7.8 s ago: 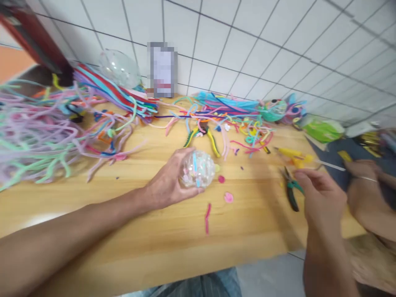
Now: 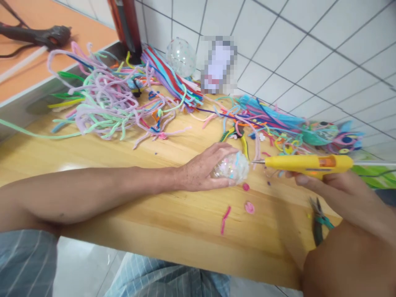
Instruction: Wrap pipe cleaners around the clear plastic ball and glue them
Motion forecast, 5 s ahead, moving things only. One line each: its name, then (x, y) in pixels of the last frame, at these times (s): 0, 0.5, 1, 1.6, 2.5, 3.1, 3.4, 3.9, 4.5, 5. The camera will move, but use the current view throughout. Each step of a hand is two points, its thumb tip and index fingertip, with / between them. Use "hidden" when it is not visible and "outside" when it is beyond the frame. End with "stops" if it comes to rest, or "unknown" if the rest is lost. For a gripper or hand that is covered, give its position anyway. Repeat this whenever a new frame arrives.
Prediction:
yellow hot glue gun: (309, 165) (369, 201) (348, 202) stops
long pale pink pipe cleaner: (254, 129) (254, 129) (254, 129) (254, 129) (254, 129) (275, 129) (286, 116) (266, 109) (259, 117) (260, 110)
right hand: (288, 173)/(288, 173) (342, 189)/(343, 189) unknown

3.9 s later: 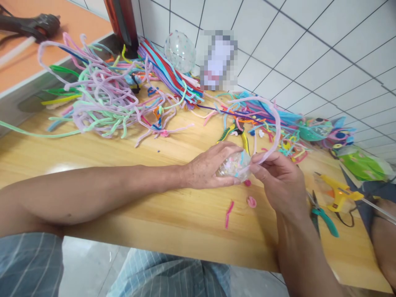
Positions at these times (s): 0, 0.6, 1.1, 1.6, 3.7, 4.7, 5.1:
long pale pink pipe cleaner: (271, 106) (263, 114) (264, 107) (262, 124) (254, 134) stops
left hand: (237, 183)/(246, 153) (238, 186)/(247, 154) (237, 179)/(246, 157) (236, 181)/(247, 159) (234, 183)/(248, 160) (232, 184)/(253, 164) (233, 184)/(253, 164)
right hand: (249, 165)/(252, 162) (245, 163)/(248, 161) (244, 165)/(246, 163) (245, 168)/(246, 164) (246, 168)/(245, 158) (244, 166)/(245, 166) (242, 167)/(244, 166)

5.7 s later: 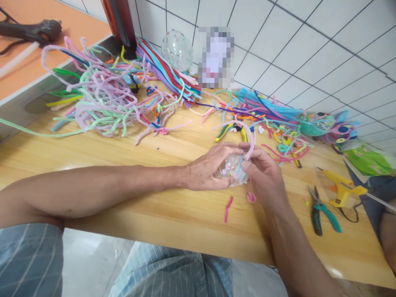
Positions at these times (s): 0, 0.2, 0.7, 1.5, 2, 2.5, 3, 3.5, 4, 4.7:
long pale pink pipe cleaner: (249, 130) (250, 131) (253, 134) (254, 137) (253, 141) (253, 138) (255, 139) (243, 137) (241, 141) (243, 136)
right hand: (240, 162)/(242, 160) (244, 162)/(247, 149) (245, 175)/(237, 161) (246, 176)/(244, 177) (247, 175)/(247, 180) (253, 176)/(247, 179) (253, 170)/(249, 170) (251, 169)/(251, 175) (256, 172)/(248, 178) (251, 166)/(245, 166)

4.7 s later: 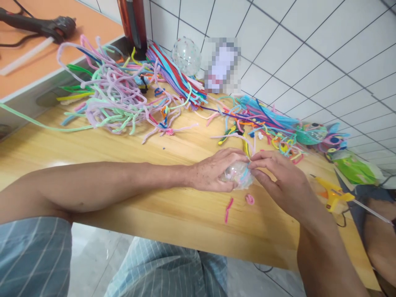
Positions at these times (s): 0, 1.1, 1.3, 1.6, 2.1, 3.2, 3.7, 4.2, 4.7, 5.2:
long pale pink pipe cleaner: (246, 141) (234, 145) (235, 144) (243, 143) (249, 143) (258, 146) (263, 147) (258, 147) (256, 144) (258, 141)
left hand: (233, 186)/(250, 164) (232, 183)/(253, 161) (232, 184)/(252, 163) (234, 184)/(252, 164) (235, 184)/(253, 168) (236, 182)/(255, 172) (235, 181)/(253, 172) (235, 184)/(249, 168) stops
right hand: (253, 169)/(247, 169) (245, 173)/(247, 164) (244, 174)/(247, 164) (243, 175)/(250, 163) (240, 175)/(246, 163) (240, 175)/(245, 166) (238, 176)/(245, 165) (253, 167)/(249, 168) (248, 165)/(247, 164) (248, 163)/(248, 162)

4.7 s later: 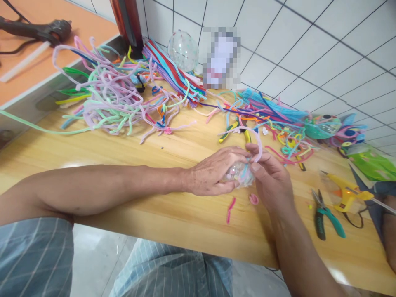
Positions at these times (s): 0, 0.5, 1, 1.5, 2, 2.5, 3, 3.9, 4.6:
left hand: (237, 185)/(253, 164) (238, 184)/(254, 167) (235, 183)/(249, 177) (234, 183)/(248, 176) (232, 184)/(248, 178) (233, 184)/(248, 178) (231, 185)/(247, 181) (234, 188)/(255, 163) (233, 190)/(254, 161)

